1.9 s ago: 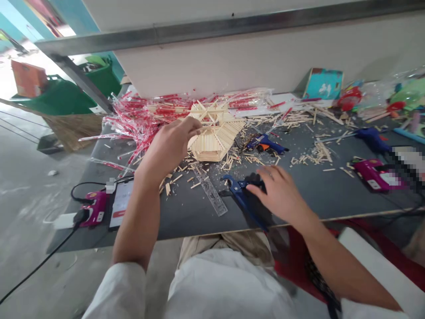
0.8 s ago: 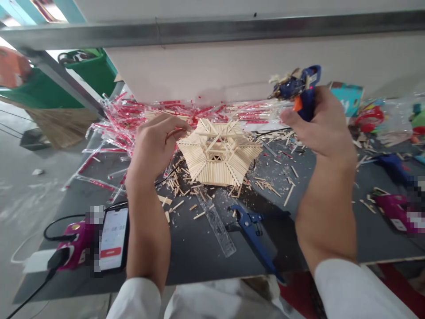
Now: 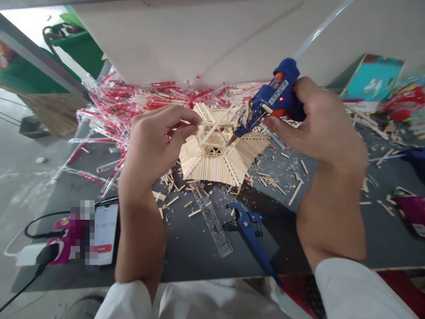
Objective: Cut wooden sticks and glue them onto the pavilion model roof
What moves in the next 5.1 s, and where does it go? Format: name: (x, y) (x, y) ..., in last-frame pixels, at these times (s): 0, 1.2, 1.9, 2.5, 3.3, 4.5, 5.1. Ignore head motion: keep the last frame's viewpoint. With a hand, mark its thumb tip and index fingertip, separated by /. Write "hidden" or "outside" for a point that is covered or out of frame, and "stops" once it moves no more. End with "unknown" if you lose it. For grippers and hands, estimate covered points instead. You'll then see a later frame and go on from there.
blue hot glue gun: (274, 96) (270, 99) (285, 84) (267, 96) (268, 95) (270, 90) (270, 88)
left hand: (192, 127)/(201, 127) (199, 127)/(208, 125) (197, 128)/(204, 126) (200, 128)/(203, 126) stops
right hand: (263, 120)/(276, 108) (264, 123)/(279, 109) (266, 115)/(293, 100) (259, 118)/(272, 108) (267, 119)/(273, 107) (268, 116)/(286, 105) (266, 113)/(284, 104)

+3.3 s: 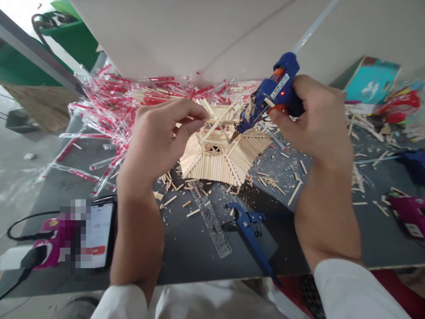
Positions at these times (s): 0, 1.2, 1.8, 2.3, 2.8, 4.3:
blue hot glue gun: (274, 92) (276, 86) (276, 84) (275, 80) (284, 78) (295, 134)
short wooden stick: (214, 121) (212, 118) (212, 118) (212, 118) (213, 119) (233, 123)
left hand: (201, 123)/(205, 123) (205, 124)/(207, 121) (204, 124)/(206, 121) (202, 124)/(207, 122) (202, 119)/(207, 121) (218, 135)/(240, 137)
right hand: (271, 117)/(277, 105) (272, 114)/(293, 102) (270, 110)/(290, 101) (266, 106)/(281, 98) (261, 104)/(284, 83) (236, 150)/(245, 168)

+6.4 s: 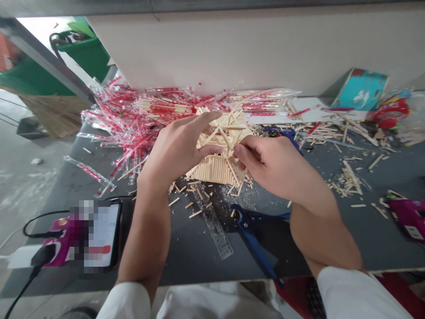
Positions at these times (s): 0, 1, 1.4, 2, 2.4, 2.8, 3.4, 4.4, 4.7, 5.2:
wooden stick pavilion model: (219, 149) (219, 149) (219, 149) (219, 149) (219, 149) (219, 149) (219, 149) (223, 156) (224, 153) (224, 141)
left hand: (222, 147)/(226, 118) (202, 137)/(204, 119) (222, 157)/(224, 128) (215, 151)/(212, 123) (197, 155)/(195, 123) (192, 178)/(191, 159) (192, 180)/(192, 174) (200, 185)/(198, 179) (203, 184)/(199, 182) (169, 186)/(168, 180)
right hand: (234, 148)/(241, 164) (258, 136)/(257, 136) (255, 135)/(245, 137) (251, 138)/(246, 132) (300, 163)/(295, 164) (279, 166)/(270, 164) (275, 168)/(278, 172) (236, 188)/(241, 179) (234, 181)/(234, 182) (240, 168)/(238, 167)

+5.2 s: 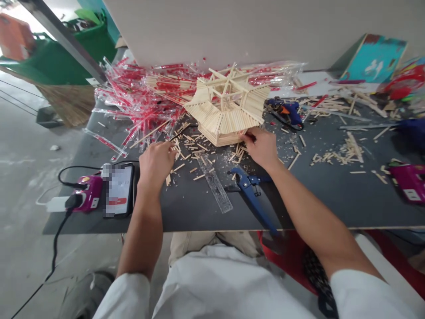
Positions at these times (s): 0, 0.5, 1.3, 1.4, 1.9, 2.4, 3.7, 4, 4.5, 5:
blue cutting shears: (250, 190) (250, 190) (287, 194) (291, 191) (334, 220) stops
clear plastic ruler: (216, 185) (216, 185) (216, 185) (216, 185) (216, 185) (213, 175) (291, 143) (309, 157) hidden hidden
short wooden stick: hidden hidden hidden hidden hidden hidden hidden (209, 159) (239, 108) (255, 80)
left hand: (176, 151)/(175, 147) (175, 153)/(175, 148) (186, 144)/(196, 139) (187, 143)/(196, 139) (186, 141)/(191, 141) (183, 146)/(185, 146) (191, 147)/(193, 144) (214, 156)/(207, 155) (240, 113)/(235, 113) (246, 83)/(249, 85)
right hand: (242, 136)/(240, 136) (257, 159)/(256, 154) (285, 199)/(289, 179) (289, 195)/(295, 175) (268, 195)/(266, 182) (220, 193)/(222, 182) (283, 152)/(284, 149) (232, 166)/(230, 158) (240, 115)/(246, 114) (262, 79)/(264, 82)

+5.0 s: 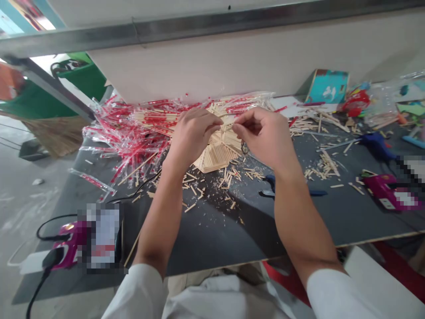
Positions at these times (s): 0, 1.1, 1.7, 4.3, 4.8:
right hand: (232, 126)/(236, 127) (224, 133)/(230, 132) (230, 133)/(229, 130) (230, 131)/(229, 130) (228, 131)/(228, 131)

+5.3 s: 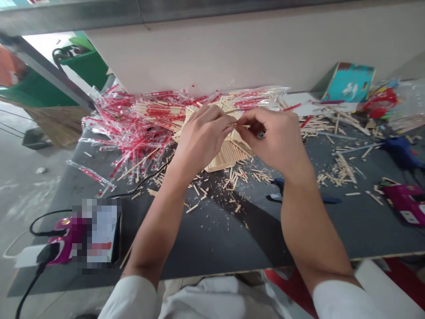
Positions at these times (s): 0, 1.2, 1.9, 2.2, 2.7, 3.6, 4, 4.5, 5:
blue cutting shears: (278, 190) (278, 190) (278, 190) (278, 190) (278, 190) (294, 210) (305, 223) (245, 247) (228, 244)
short wooden stick: (240, 125) (229, 181) (219, 235) (219, 223) (220, 226) (216, 213) (216, 218) (212, 223) (215, 227)
left hand: (232, 127)/(238, 126) (230, 190)/(224, 185) (223, 248)/(228, 225) (222, 234)/(226, 214) (223, 237)/(224, 214) (219, 223)/(218, 205) (218, 230)/(218, 207) (215, 239)/(218, 215) (216, 242)/(221, 220)
right hand: (239, 129)/(237, 129) (238, 188)/(229, 182) (219, 233)/(221, 228) (218, 227)/(219, 221) (217, 231)/(225, 229) (288, 226)/(305, 188) (308, 232)/(304, 218) (250, 251)/(246, 239) (238, 249)/(234, 233)

